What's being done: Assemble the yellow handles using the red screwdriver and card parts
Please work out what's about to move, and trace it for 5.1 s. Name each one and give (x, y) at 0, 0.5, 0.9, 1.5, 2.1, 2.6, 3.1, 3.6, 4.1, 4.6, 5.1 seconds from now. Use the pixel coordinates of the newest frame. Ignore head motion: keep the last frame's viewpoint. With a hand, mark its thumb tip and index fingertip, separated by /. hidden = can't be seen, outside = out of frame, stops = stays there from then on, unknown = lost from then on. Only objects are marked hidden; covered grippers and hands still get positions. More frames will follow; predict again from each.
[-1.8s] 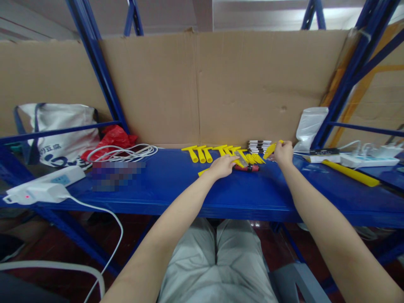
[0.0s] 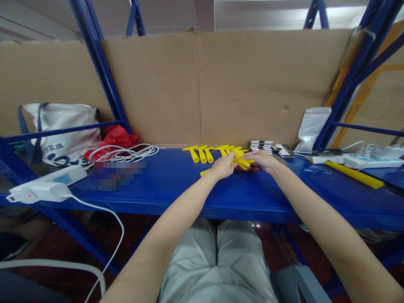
left hand: (236, 164)/(236, 158) (236, 163)/(238, 158) (236, 162)/(238, 157) (234, 159)/(236, 157) (235, 160)/(240, 155) (235, 161)/(239, 156) (236, 163)/(239, 160) (236, 164)/(239, 160) (236, 163)/(240, 160) (237, 164)/(240, 160) (241, 166)/(244, 164)
right hand: (240, 158)/(242, 157) (240, 157)/(243, 157) (239, 156)/(246, 157) (241, 155)/(242, 156) (238, 155)/(243, 158) (277, 159)/(271, 157) (272, 163)/(268, 159) (272, 162)/(268, 161) (270, 161)/(270, 161) (263, 159)/(263, 160) (245, 154)/(246, 157)

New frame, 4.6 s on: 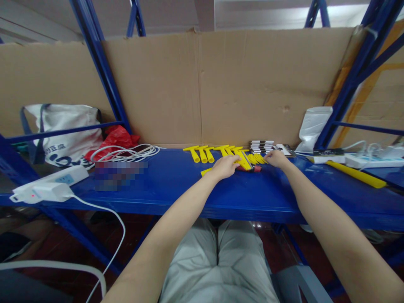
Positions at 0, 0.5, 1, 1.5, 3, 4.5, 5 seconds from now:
yellow T-shaped scraper handle: (226, 165) (228, 166) (228, 166) (227, 165) (216, 162) (221, 170) (221, 170)
flat yellow cover plate: (244, 161) (247, 164) (246, 164) (245, 161) (220, 138) (232, 152) (232, 152)
left hand: (237, 164)/(241, 160) (241, 166)/(245, 164) (241, 167)/(244, 166) (239, 163)/(242, 160) (223, 149)/(225, 147) (234, 161)/(234, 158) (234, 161)/(235, 159)
right hand: (264, 159)/(264, 160) (245, 154)/(246, 157) (245, 155)/(245, 156) (243, 155)/(243, 156) (276, 162)/(272, 160) (270, 162)/(267, 161) (270, 162)/(267, 164)

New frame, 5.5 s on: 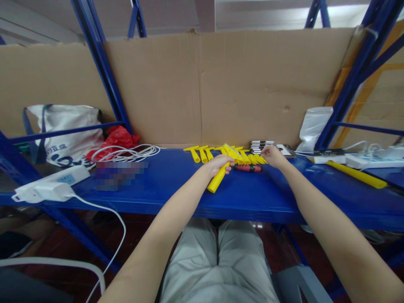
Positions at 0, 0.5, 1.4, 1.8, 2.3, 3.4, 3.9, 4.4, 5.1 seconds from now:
flat yellow cover plate: (232, 152) (232, 152) (234, 150) (232, 149) (225, 152) (224, 152) stops
red and black screwdriver: (248, 167) (248, 167) (248, 167) (248, 167) (248, 167) (264, 141) stops
left hand: (234, 161)/(235, 159) (236, 160)/(237, 158) (237, 159)/(236, 157) (233, 157)/(232, 155) (228, 158)/(227, 156) (227, 158)/(227, 156) (227, 158)/(228, 156) (227, 158)/(228, 155) (225, 159)/(225, 156)
right hand: (262, 155)/(260, 153) (240, 156)/(242, 154) (240, 153)/(239, 151) (241, 152)/(243, 152) (251, 171)/(255, 169) (277, 129)/(275, 133) (276, 129)/(277, 134) (276, 129)/(277, 135) (268, 134)/(272, 134)

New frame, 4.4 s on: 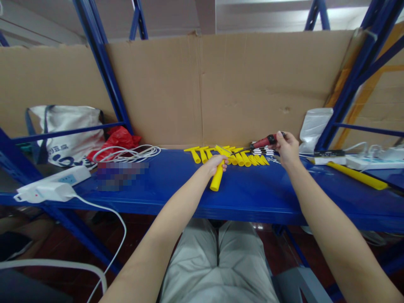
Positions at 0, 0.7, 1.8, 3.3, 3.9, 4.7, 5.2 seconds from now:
right hand: (276, 130)/(278, 136) (268, 135)/(272, 135) (272, 132)/(275, 139) stops

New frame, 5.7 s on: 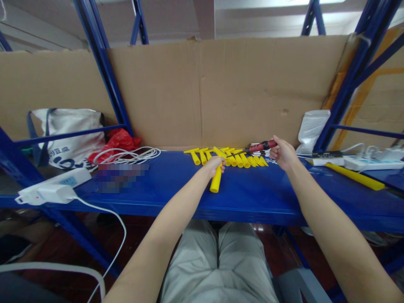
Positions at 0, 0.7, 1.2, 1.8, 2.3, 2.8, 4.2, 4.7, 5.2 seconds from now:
yellow T-shaped scraper handle: (217, 172) (218, 172) (217, 172) (217, 172) (218, 171) (218, 171) (223, 165) stops
flat yellow cover plate: (220, 153) (220, 153) (220, 153) (220, 154) (221, 153) (221, 152) (233, 154) stops
red and black screwdriver: (261, 146) (260, 145) (260, 143) (260, 145) (262, 150) (246, 160) (240, 170) stops
left hand: (225, 161)/(224, 158) (225, 161)/(224, 158) (225, 161)/(224, 158) (225, 161)/(224, 158) (225, 160)/(224, 157) (225, 159)/(224, 157) (225, 167)/(235, 158) stops
right hand: (272, 133)/(274, 141) (272, 133)/(277, 143) (272, 133)/(273, 141) (267, 136)/(273, 142) (270, 136)/(278, 142) (250, 154)/(257, 157) (276, 165)/(269, 161) (276, 165)/(270, 161) (271, 166)/(265, 162)

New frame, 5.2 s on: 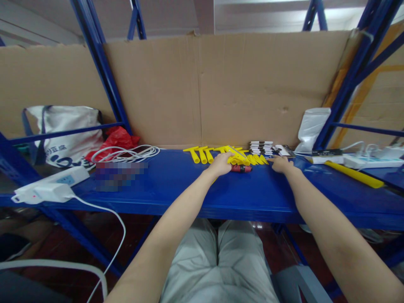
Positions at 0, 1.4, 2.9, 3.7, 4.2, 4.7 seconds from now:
flat yellow cover plate: (235, 154) (236, 154) (239, 153) (238, 152) (225, 144) (232, 149)
left hand: (228, 165)/(235, 156) (228, 164)/(235, 156) (230, 163)/(239, 156) (230, 164)/(242, 153) (227, 158)/(222, 141) (236, 158)/(231, 146)
right hand: (271, 164)/(264, 160) (269, 162)/(268, 163) (243, 157)/(243, 157) (243, 151)/(246, 158) (281, 163)/(275, 160) (276, 163)/(272, 160)

